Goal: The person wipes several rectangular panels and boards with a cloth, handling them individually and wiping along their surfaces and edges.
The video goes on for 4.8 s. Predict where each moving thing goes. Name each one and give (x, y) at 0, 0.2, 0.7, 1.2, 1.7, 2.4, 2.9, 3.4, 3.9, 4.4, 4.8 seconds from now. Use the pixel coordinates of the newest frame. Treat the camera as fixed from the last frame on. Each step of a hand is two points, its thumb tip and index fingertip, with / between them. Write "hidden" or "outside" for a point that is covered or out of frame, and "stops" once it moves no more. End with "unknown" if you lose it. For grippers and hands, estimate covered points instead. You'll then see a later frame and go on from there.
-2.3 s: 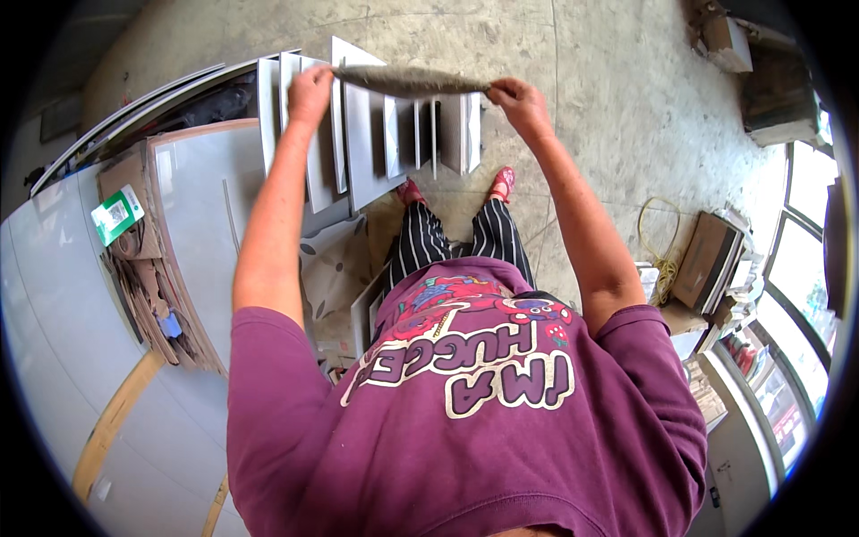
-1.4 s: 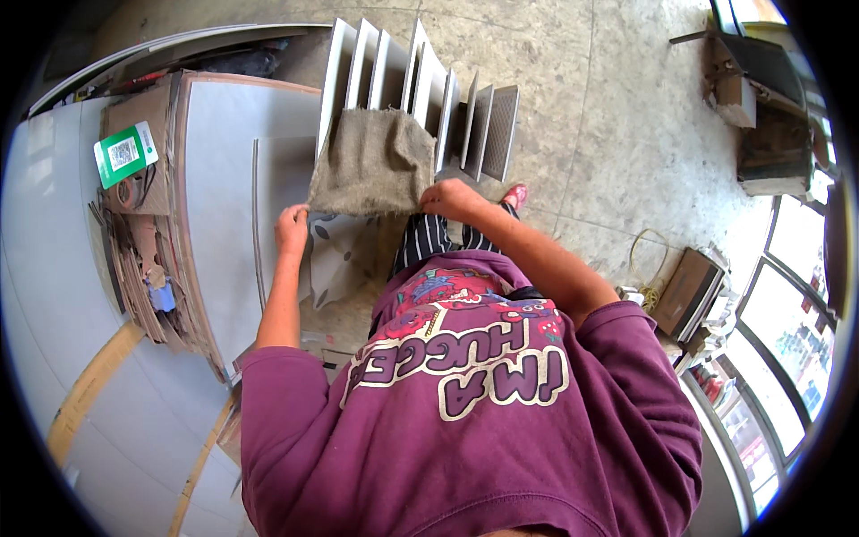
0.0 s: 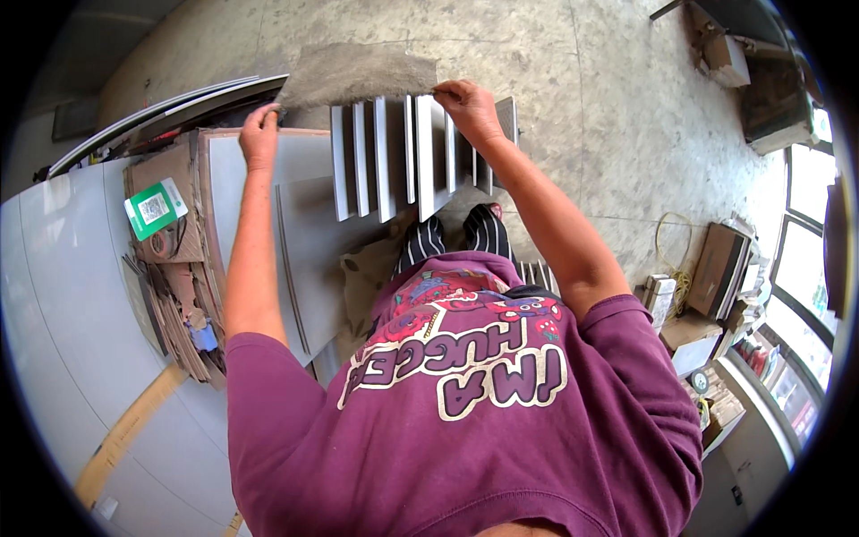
gray-brown cloth: (360, 75) (371, 101) (388, 192) (394, 231) (376, 204) (370, 109) (388, 199) (412, 222) (417, 239) (360, 95) (369, 122)
left hand: (271, 112)/(272, 103) (301, 141)/(302, 137) (326, 242)/(327, 239) (329, 277)/(332, 273) (267, 182)/(271, 175) (305, 145)/(307, 141) (334, 250)/(335, 247) (371, 286)/(372, 283) (344, 251)/(347, 246) (268, 112)/(273, 102) (301, 156)/(304, 152)
right hand: (437, 97)/(438, 90) (435, 126)/(436, 121) (448, 227)/(445, 221) (457, 245)/(452, 241) (446, 174)/(443, 172) (435, 136)/(437, 131) (454, 229)/(452, 225) (483, 236)/(480, 232) (480, 217)/(478, 215) (456, 102)/(457, 96) (430, 146)/(430, 142)

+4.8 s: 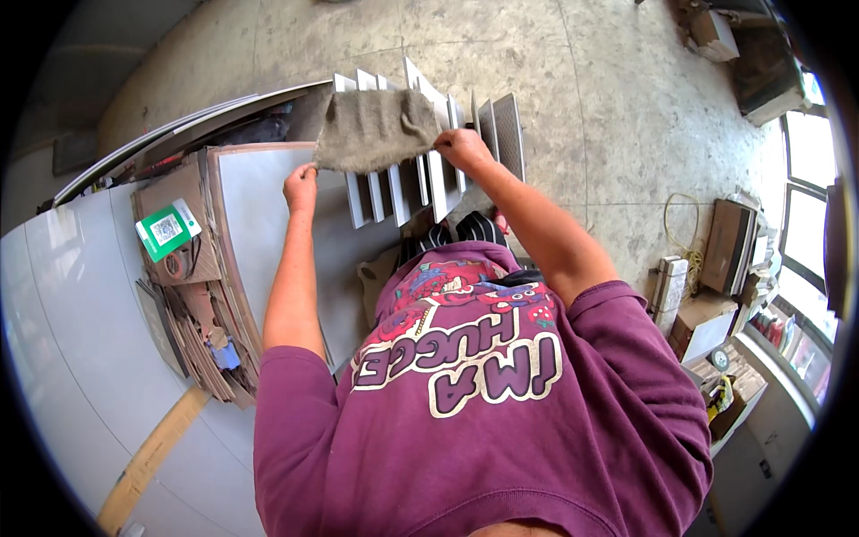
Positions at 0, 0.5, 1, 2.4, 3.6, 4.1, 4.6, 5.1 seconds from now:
gray-brown cloth: (377, 129) (396, 208) (375, 258) (362, 165) (383, 95) (391, 207) (382, 100) (541, 169)
left hand: (311, 168)/(313, 164) (342, 263)/(342, 260) (297, 273)/(300, 269) (275, 191)/(278, 183) (292, 115)/(296, 106) (293, 200)/(298, 195) (292, 114)/(296, 105) outside
right hand: (440, 147)/(439, 143) (463, 232)/(458, 229) (441, 237)/(434, 234) (448, 157)/(447, 151) (457, 106)/(458, 99) (449, 176)/(447, 174) (470, 113)/(468, 107) (547, 140)/(544, 135)

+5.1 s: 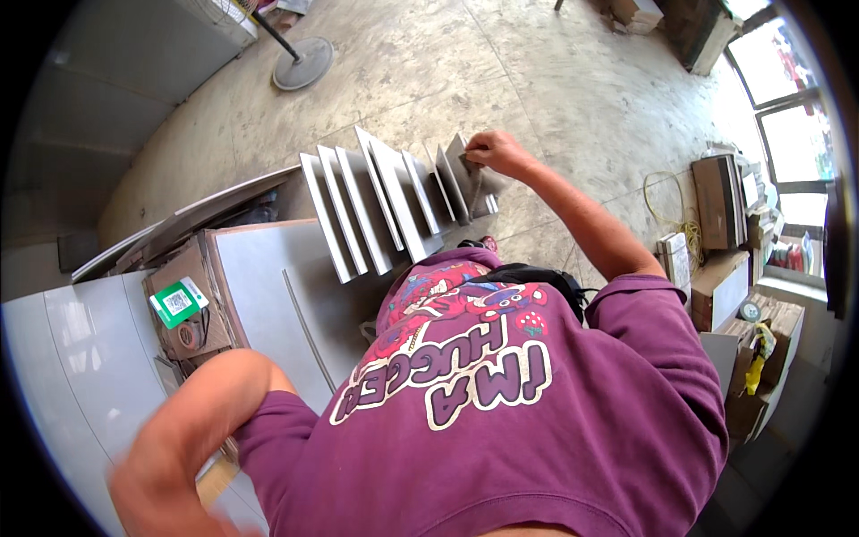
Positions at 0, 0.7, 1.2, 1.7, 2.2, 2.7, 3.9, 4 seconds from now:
gray-brown cloth: (475, 183) (512, 226) (518, 220) (513, 222) (512, 223) (510, 225) (535, 227) (536, 228)
left hand: outside outside outside outside outside outside (389, 166)/(388, 164) (390, 168)/(390, 166)
right hand: (471, 156)/(469, 153) (535, 216)/(534, 217) (537, 213)/(535, 214) (534, 212)/(533, 212) (531, 215)/(529, 215) (530, 217)/(529, 217) (558, 216)/(555, 216) (558, 216)/(555, 216)

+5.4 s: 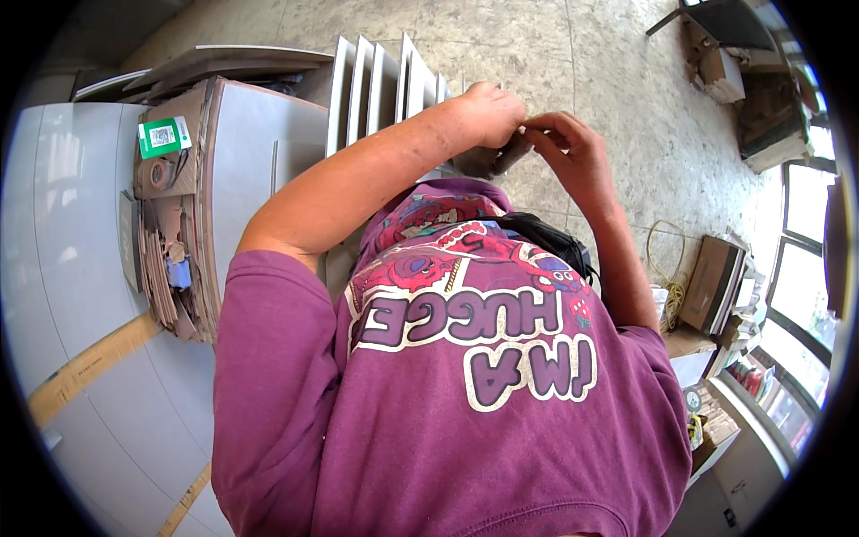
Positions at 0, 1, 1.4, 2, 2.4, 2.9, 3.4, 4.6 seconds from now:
gray-brown cloth: (494, 157) (492, 153) (511, 143) (492, 143) (491, 138) (481, 139) (462, 114) (407, 73)
left hand: (508, 138)/(503, 132) (502, 148)/(497, 147) (498, 132)/(494, 131) (494, 126)/(493, 123) (499, 125)/(492, 119) (492, 121)/(484, 118) (450, 91)/(435, 103) (418, 91)/(412, 88)
right hand: (534, 136)/(533, 126) (486, 149)/(492, 138) (597, 108)/(595, 109) (574, 124)/(578, 104) (520, 134)/(522, 107) (513, 123)/(512, 107) (455, 78)/(457, 73) (425, 75)/(427, 67)

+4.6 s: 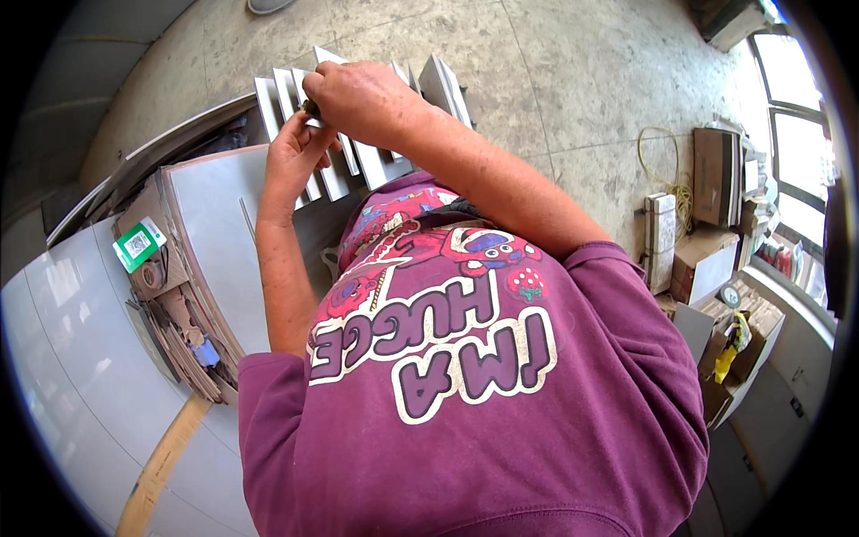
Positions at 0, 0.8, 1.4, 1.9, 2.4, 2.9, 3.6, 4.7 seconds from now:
left hand: (330, 124)/(326, 119) (303, 120)/(331, 115) (331, 121)/(338, 109) (356, 134)/(357, 118) (355, 131)/(348, 126) (354, 137)/(358, 121) (350, 150)/(365, 128) (339, 124)/(343, 109)
right hand: (328, 107)/(327, 96) (326, 129)/(321, 119) (333, 134)/(322, 118) (342, 136)/(336, 133) (337, 144)/(331, 142) (340, 147)/(331, 146) (346, 153)/(340, 151) (360, 134)/(358, 130)

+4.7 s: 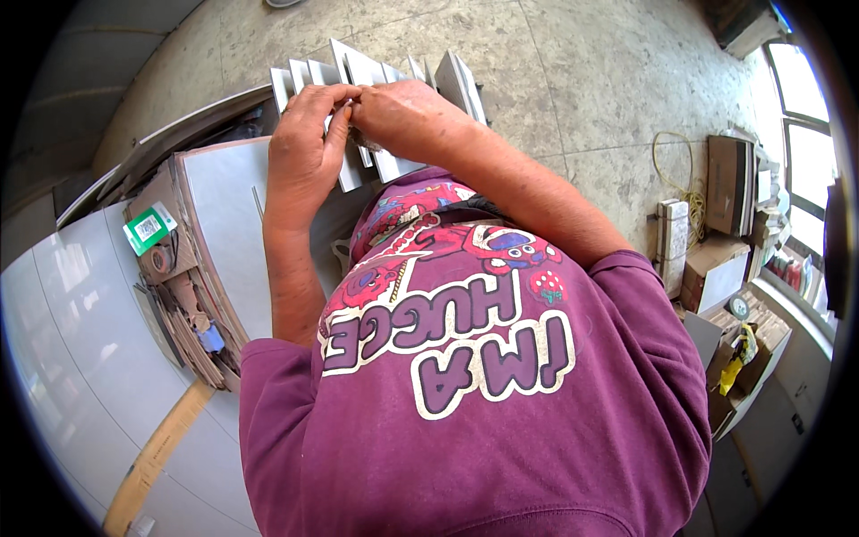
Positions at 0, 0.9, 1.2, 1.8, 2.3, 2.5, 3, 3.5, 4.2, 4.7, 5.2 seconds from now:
gray-brown cloth: hidden (515, 118) (561, 170) (575, 215) (592, 182) (608, 172) (637, 157) (646, 156) (648, 98) (626, 27) outside
left hand: (349, 111)/(353, 96) (368, 128)/(374, 127) (381, 176)/(381, 182) (375, 223)/(376, 229) (368, 203)/(371, 207) (380, 204)/(383, 208) (528, 154)/(526, 164) (549, 140)/(547, 153) outside/(538, 12) unknown
right hand: (371, 123)/(369, 119) (552, 122)/(552, 120) (583, 176)/(584, 176) (595, 216)/(596, 217) (630, 190)/(633, 190) (645, 175)/(648, 176) (661, 162)/(662, 163) (669, 158)/(669, 159) (669, 96)/(671, 99) (657, 30)/(658, 32) outside

